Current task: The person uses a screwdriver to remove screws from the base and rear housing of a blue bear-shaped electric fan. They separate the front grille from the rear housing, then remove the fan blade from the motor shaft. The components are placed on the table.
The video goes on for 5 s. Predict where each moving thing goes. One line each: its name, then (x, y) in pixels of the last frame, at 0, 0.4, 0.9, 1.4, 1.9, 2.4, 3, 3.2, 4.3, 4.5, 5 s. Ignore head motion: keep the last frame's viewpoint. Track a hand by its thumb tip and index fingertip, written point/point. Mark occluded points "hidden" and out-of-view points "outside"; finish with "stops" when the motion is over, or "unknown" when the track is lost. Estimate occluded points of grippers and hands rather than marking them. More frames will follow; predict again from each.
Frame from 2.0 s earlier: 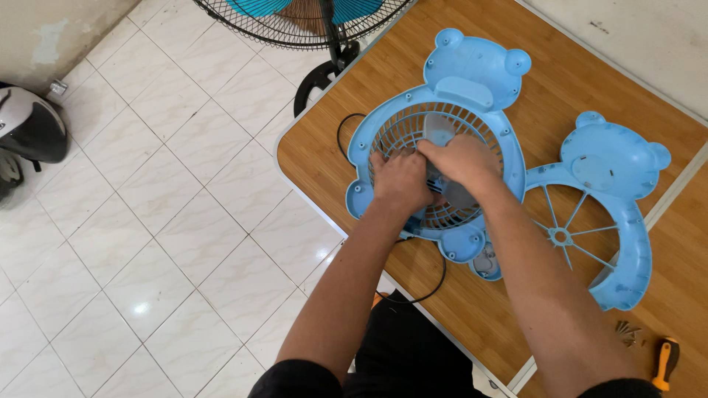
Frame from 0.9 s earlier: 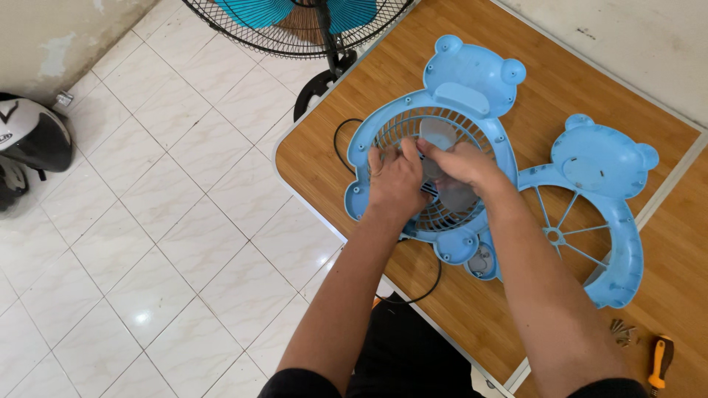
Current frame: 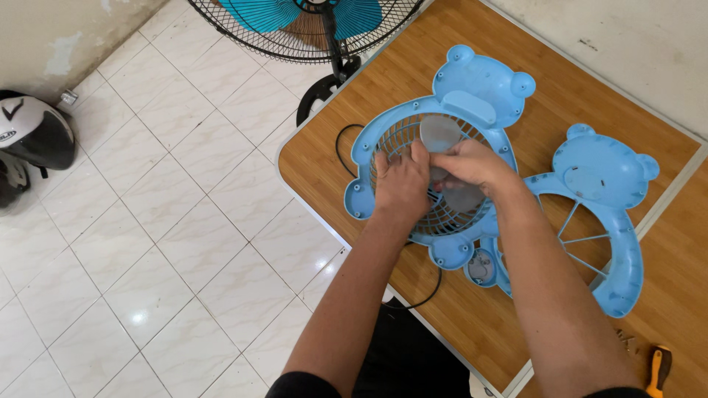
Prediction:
translucent three-blade fan propeller: (438, 169) (448, 159) (636, 244) outside outside outside outside stops
orange and black screwdriver: (658, 373) (658, 373) (658, 373) (658, 373) (658, 373) (658, 373) (658, 373) (646, 356) (607, 315) (608, 313) (606, 321)
left hand: (423, 194)/(414, 145) (443, 179)/(433, 149) (619, 265)/(648, 227) outside outside (644, 342)/(660, 309) (573, 351)/(582, 315) (577, 348)/(581, 311) stops
right hand: (425, 155)/(429, 170) (446, 153)/(452, 163) (650, 259)/(639, 247) outside outside outside (615, 350)/(643, 342) (639, 368)/(675, 366) (610, 325)/(621, 325) (612, 322)/(620, 320) (605, 327)/(615, 324)

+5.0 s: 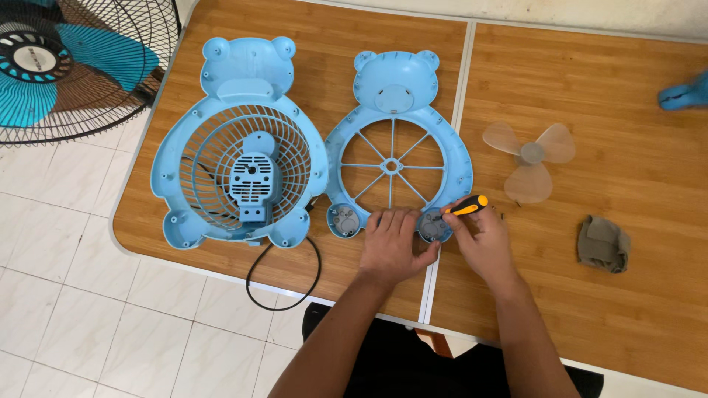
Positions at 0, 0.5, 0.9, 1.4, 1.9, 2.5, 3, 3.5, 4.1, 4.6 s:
orange and black screwdriver: (466, 207) (446, 210) (443, 202) (438, 206) (443, 204) (441, 204) (437, 206) (434, 209) (438, 205) (442, 204)
right hand: (447, 217)/(453, 209) (436, 223)/(444, 209) (429, 216)/(438, 181) (426, 217)/(426, 184) (436, 210)/(438, 189) (431, 205)/(435, 185) (424, 211)/(423, 179) (427, 217)/(417, 194) (429, 219)/(422, 186) (432, 215)/(428, 203)

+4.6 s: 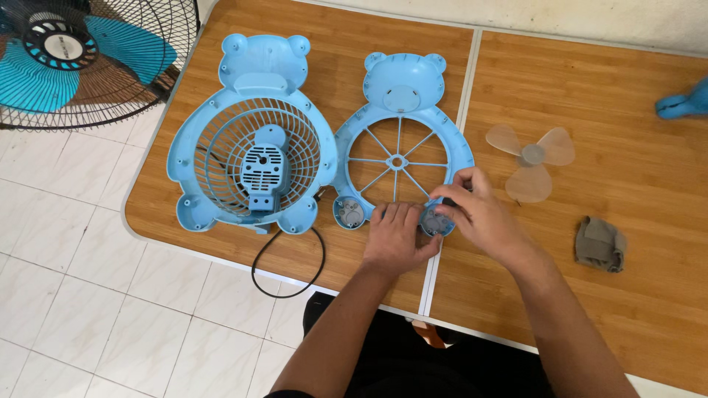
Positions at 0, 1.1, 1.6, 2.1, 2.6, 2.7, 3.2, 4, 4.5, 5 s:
right hand: (438, 211)/(435, 198) (439, 212)/(438, 188) (437, 213)/(430, 192) (437, 215)/(436, 190) (439, 216)/(434, 193) (437, 214)/(430, 194) (444, 213)/(451, 172) (437, 218)/(438, 190) (437, 210)/(441, 188) (442, 207)/(441, 185)

